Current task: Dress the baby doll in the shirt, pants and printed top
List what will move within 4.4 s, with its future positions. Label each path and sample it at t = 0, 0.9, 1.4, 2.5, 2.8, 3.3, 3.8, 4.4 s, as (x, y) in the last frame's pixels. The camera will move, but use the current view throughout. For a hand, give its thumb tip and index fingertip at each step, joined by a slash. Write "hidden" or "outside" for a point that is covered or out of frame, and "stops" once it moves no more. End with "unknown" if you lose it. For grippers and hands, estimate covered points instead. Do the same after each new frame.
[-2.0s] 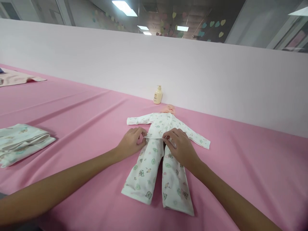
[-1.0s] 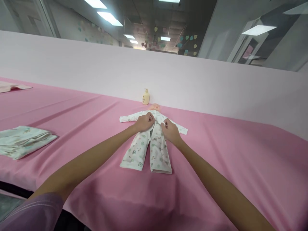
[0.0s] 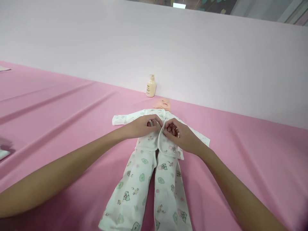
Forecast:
left hand: (159, 127)/(162, 127) (162, 129)/(161, 131) (161, 128)/(160, 131) (164, 129)/(160, 132) (167, 131)/(162, 132) (163, 129)/(159, 129) (163, 120)/(161, 116) (167, 119)/(164, 118)
right hand: (165, 131)/(166, 129) (166, 131)/(165, 130) (163, 132)/(163, 128) (161, 130)/(164, 129) (163, 131)/(164, 132) (162, 129)/(165, 129) (170, 116)/(170, 116) (169, 119)/(167, 116)

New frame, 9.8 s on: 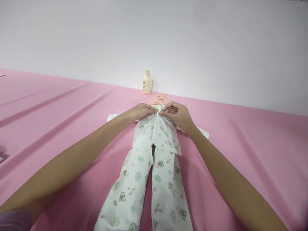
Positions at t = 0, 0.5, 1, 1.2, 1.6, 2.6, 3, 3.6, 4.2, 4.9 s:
left hand: (161, 112)/(157, 116) (161, 113)/(158, 116) (162, 112)/(157, 115) (162, 112)/(157, 116) (163, 110)/(159, 115) (161, 113)/(158, 114) (162, 112)/(157, 108) (158, 106)/(160, 104) (160, 102)/(159, 105) (159, 106)/(159, 106)
right hand: (159, 112)/(163, 111) (158, 112)/(161, 111) (157, 111)/(162, 111) (156, 113)/(161, 111) (158, 113)/(162, 111) (158, 112)/(161, 107) (163, 107)/(161, 106) (161, 104)/(161, 105) stops

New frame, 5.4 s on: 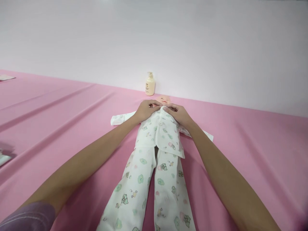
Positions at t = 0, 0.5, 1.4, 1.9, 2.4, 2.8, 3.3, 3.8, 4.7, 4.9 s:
left hand: (162, 106)/(163, 107) (164, 106)/(162, 106) (164, 108)/(161, 108) (162, 107)/(161, 108) (164, 108)/(163, 108) (163, 108)/(163, 108) (164, 108)/(163, 108) (162, 107)/(160, 104) (161, 123)/(165, 120) (160, 129)/(163, 126)
right hand: (163, 108)/(163, 107) (162, 107)/(163, 108) (163, 108)/(163, 108) (163, 109)/(164, 107) (164, 107)/(166, 107) (164, 107)/(166, 106) (165, 108)/(167, 106) (167, 103)/(170, 103) (170, 118)/(169, 122) (172, 118)/(171, 122)

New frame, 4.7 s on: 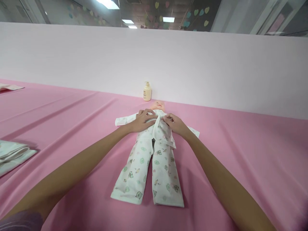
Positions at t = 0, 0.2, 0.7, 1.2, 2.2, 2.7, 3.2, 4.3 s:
left hand: (156, 121)/(160, 119) (155, 125)/(159, 123) (152, 144)/(157, 121) (150, 139)/(149, 141) (127, 172)/(123, 163) (115, 192)/(126, 164) unknown
right hand: (163, 117)/(163, 120) (165, 117)/(164, 120) (159, 145)/(164, 140) (163, 144)/(163, 145) (168, 170)/(175, 176) (168, 173)/(174, 176) (169, 173)/(174, 176) (183, 212)/(190, 218)

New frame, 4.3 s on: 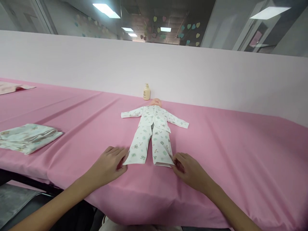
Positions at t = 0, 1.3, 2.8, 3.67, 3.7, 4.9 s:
left hand: (124, 163)/(122, 163) (129, 114)/(128, 113) (121, 110)/(119, 110) (157, 112)/(153, 115) (158, 112)/(153, 115) (154, 114)/(155, 114)

